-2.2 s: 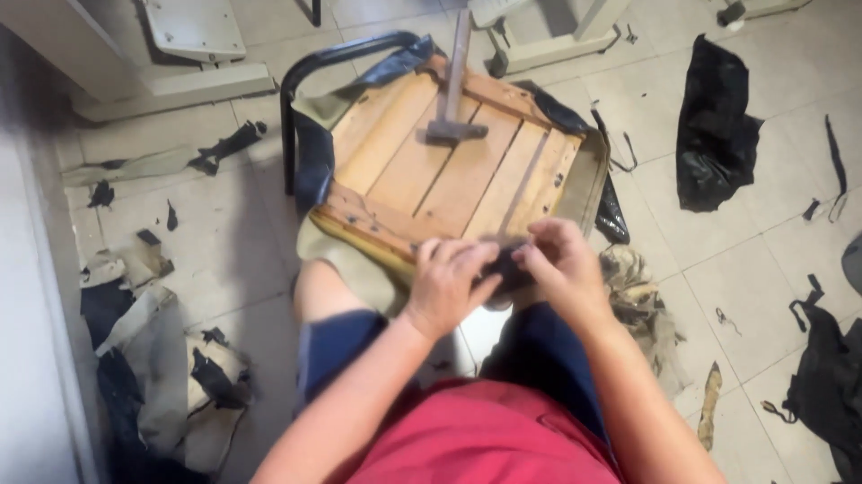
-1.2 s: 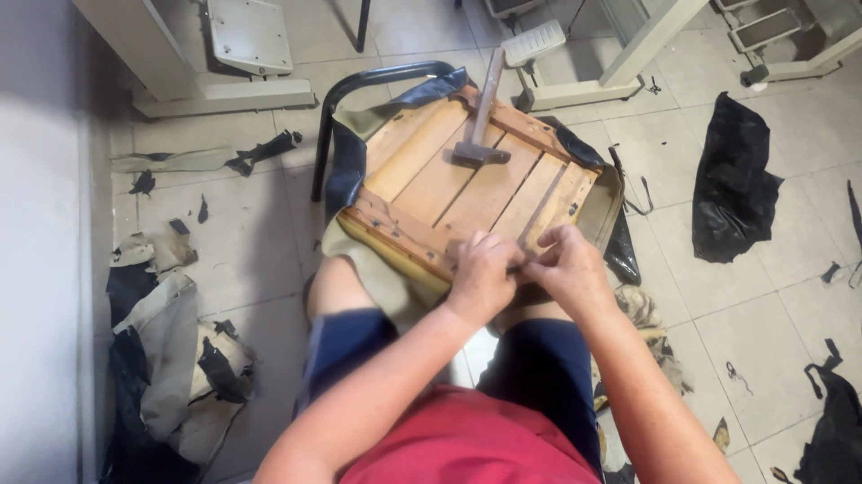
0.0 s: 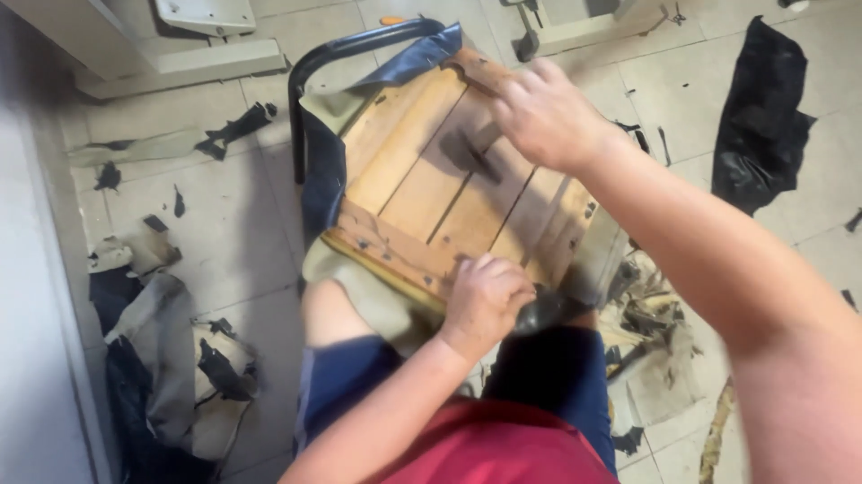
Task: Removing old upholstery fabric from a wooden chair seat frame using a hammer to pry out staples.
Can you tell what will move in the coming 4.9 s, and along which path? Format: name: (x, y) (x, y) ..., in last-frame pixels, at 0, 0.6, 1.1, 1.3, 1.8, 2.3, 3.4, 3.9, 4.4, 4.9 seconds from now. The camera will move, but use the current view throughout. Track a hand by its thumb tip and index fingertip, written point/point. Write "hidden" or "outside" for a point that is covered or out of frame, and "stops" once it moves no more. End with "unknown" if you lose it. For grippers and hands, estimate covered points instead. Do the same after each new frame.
wooden-handled hammer: (519, 114) (587, 400) (588, 408) (595, 409) (593, 409) (592, 416) (585, 411) (596, 410) (599, 423) (613, 429)
black vinyl seat cover: (525, 309) (516, 321) (519, 317) (522, 318) (521, 316) (519, 317) (517, 313) (519, 314) (511, 335) (516, 333)
left hand: (535, 290)/(527, 299) (525, 300)/(524, 302) (525, 299)/(520, 298) (529, 301)/(520, 301) (528, 300)/(522, 299) (524, 303)/(524, 300) (520, 298)/(522, 295) (527, 301)/(527, 294) (533, 369)/(540, 344) (526, 359)/(538, 343)
right hand: (512, 116)/(509, 116) (561, 367)/(579, 381) (552, 364)/(571, 379) (569, 369)/(581, 396) (568, 361)/(575, 392) (559, 365)/(568, 384) (550, 366)/(559, 381) (573, 359)/(570, 378) (558, 362)/(567, 387) (581, 369)/(583, 401)

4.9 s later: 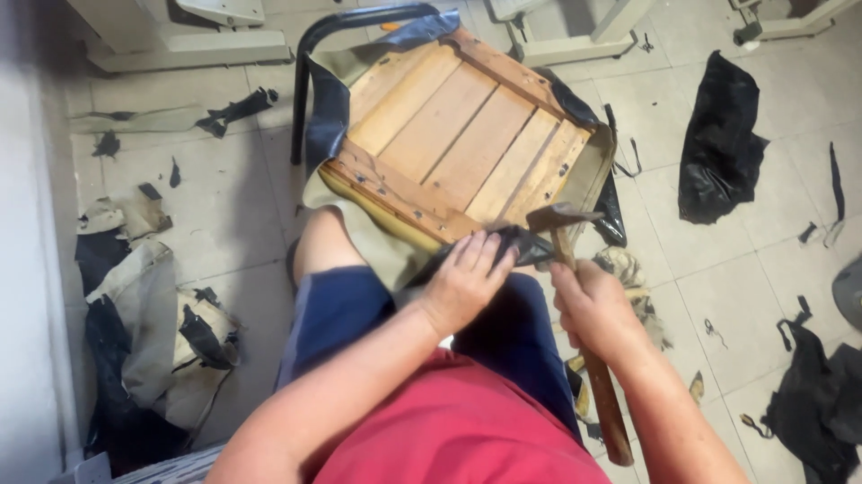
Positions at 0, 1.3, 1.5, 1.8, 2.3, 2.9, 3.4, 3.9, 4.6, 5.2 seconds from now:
wooden-handled hammer: (578, 309) (583, 309) (609, 288) (595, 295) (569, 311) (570, 309) (585, 297) (592, 304) (584, 302) (584, 300)
left hand: (504, 268)/(515, 253) (508, 270)/(517, 252) (507, 268)/(517, 250) (508, 267)/(517, 251) (508, 265)/(510, 252) (506, 266)/(513, 253) (506, 266)/(515, 253) (499, 256)/(497, 251) stops
right hand: (552, 265)/(554, 300) (547, 266)/(547, 285) (574, 245)/(575, 267) (558, 254)/(563, 277) (531, 271)/(535, 293) (530, 268)/(536, 289) (548, 257)/(557, 286) (556, 264)/(563, 292) (542, 259)/(547, 275) (544, 262)/(548, 284)

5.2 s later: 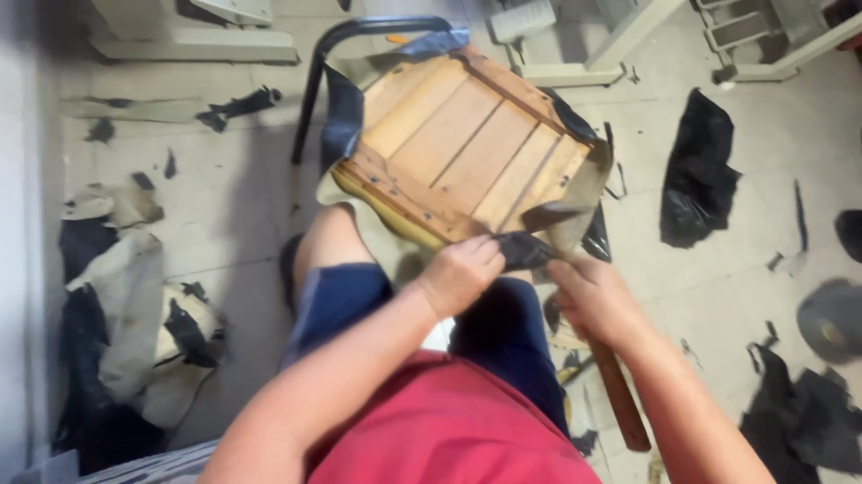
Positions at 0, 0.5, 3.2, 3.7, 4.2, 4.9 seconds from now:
wooden-handled hammer: (583, 304) (600, 279) (577, 221) stops
black vinyl seat cover: (505, 251) (505, 253) (489, 258) stops
left hand: (500, 259)/(502, 260) (495, 257)/(499, 259) outside/(486, 20) (484, 306)/(479, 317) (478, 263)/(469, 259) (491, 244)/(495, 223)
right hand: (548, 265)/(549, 287) (577, 251)/(577, 274) (623, 236)/(631, 230) (492, 315)/(495, 310) (494, 267)/(502, 266) (537, 246)/(534, 249)

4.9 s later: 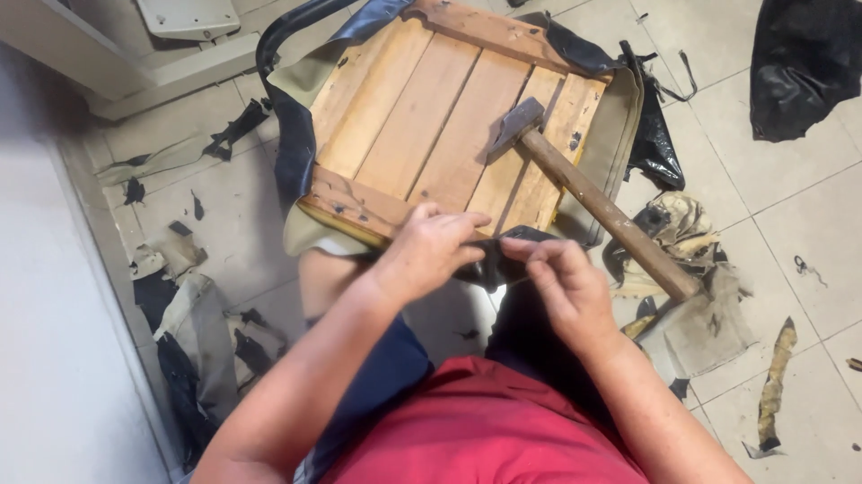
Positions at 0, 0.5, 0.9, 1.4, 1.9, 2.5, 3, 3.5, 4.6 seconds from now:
black vinyl seat cover: (490, 261) (491, 259) (482, 258) (476, 263) (457, 253) (454, 249) (461, 244) (433, 228) (430, 228)
left hand: (484, 255)/(484, 229) (480, 256)/(481, 232) (482, 254)/(476, 242) (462, 266)/(459, 222) (424, 230)/(406, 225) (432, 220)/(415, 210) (432, 225)/(417, 216) (485, 309)/(486, 275) (496, 277)/(476, 231)
right hand: (528, 263)/(526, 265) (523, 254)/(525, 243) (483, 262)/(495, 258) (488, 255)/(500, 251) (485, 253)/(500, 248) (485, 243)/(505, 253) (484, 234)/(506, 246) (495, 225)/(522, 222) (508, 252)/(509, 226)

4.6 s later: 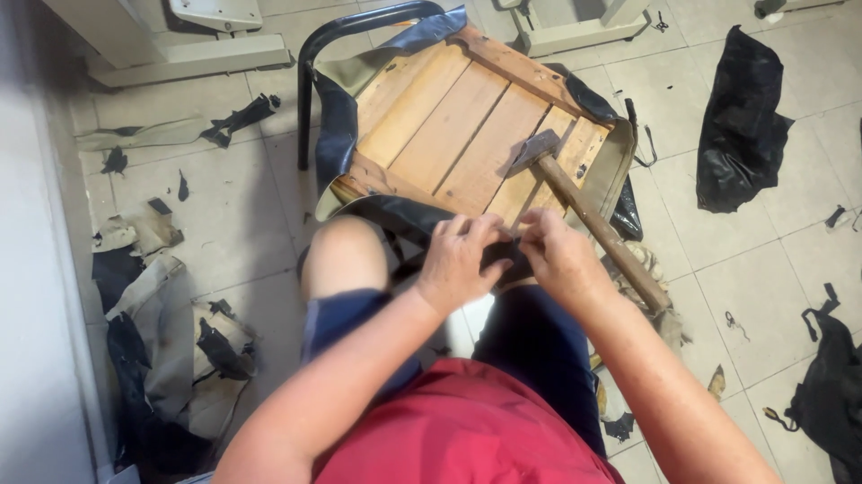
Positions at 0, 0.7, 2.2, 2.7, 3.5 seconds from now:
wooden-handled hammer: (590, 219) (590, 219) (590, 219) (593, 219) (580, 338)
left hand: (509, 270)/(502, 224) (511, 261)/(496, 224) (508, 245)/(503, 244) stops
right hand: (521, 250)/(525, 226) (518, 242)/(533, 218) (513, 228)/(528, 190) (561, 193)/(590, 200) (548, 300)/(554, 330)

